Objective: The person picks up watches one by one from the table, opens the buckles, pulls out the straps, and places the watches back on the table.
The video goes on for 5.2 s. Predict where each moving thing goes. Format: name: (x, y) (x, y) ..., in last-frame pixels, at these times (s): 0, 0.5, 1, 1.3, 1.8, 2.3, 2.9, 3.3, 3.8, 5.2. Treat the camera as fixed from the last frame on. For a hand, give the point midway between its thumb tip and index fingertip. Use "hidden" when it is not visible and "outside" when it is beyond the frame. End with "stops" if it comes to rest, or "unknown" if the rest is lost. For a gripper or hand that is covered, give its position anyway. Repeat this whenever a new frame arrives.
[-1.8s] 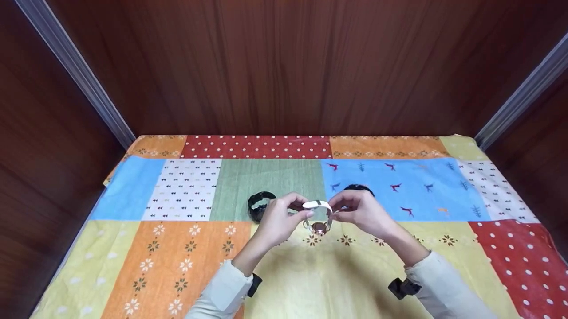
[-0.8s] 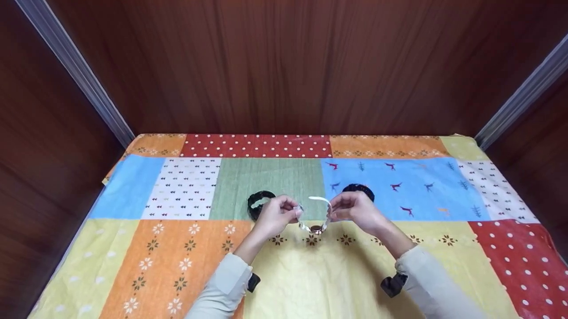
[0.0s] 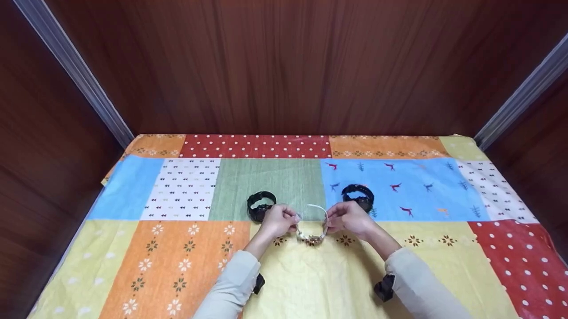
left hand: (302, 215) (302, 215) (298, 209) (297, 208) (296, 206) (298, 203) (313, 202) (327, 200) (342, 199) (354, 196)
right hand: (331, 219) (330, 216) (331, 216) (334, 213) (337, 205) (346, 197) (364, 194) (374, 195) (378, 198) (378, 201)

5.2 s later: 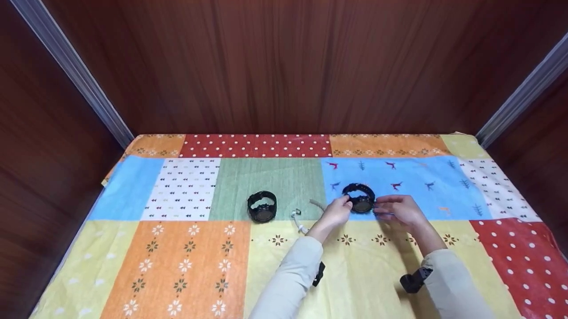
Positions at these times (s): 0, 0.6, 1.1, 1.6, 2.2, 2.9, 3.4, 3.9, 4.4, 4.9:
black digital wristwatch: (359, 202) (360, 202) (361, 207) (364, 205) (359, 198) (347, 195) (337, 198) (326, 201) stops
left hand: (355, 195) (355, 195) (356, 197) (355, 196) (347, 188) (333, 185) (321, 188) unknown
right hand: (380, 200) (380, 200) (380, 203) (384, 202) (379, 192) (367, 188) (356, 190) (343, 193) stops

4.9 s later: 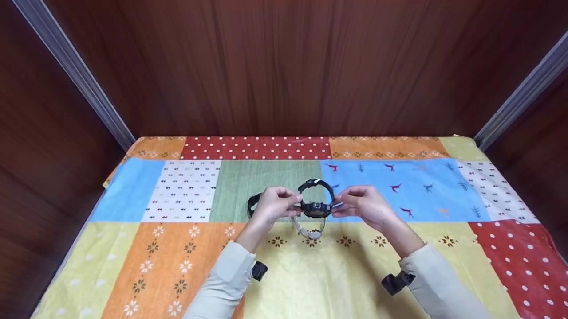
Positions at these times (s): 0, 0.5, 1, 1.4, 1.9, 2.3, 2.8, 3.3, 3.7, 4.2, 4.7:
left hand: (305, 195) (307, 192) (312, 196) (311, 198) (313, 199) (313, 199) (320, 193) stops

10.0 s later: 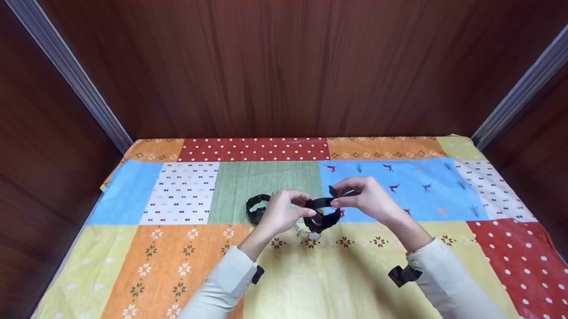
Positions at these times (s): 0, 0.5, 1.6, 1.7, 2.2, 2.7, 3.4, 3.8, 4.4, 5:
left hand: (319, 204) (318, 204) (316, 204) (316, 204) (317, 204) (322, 199) (331, 197) stops

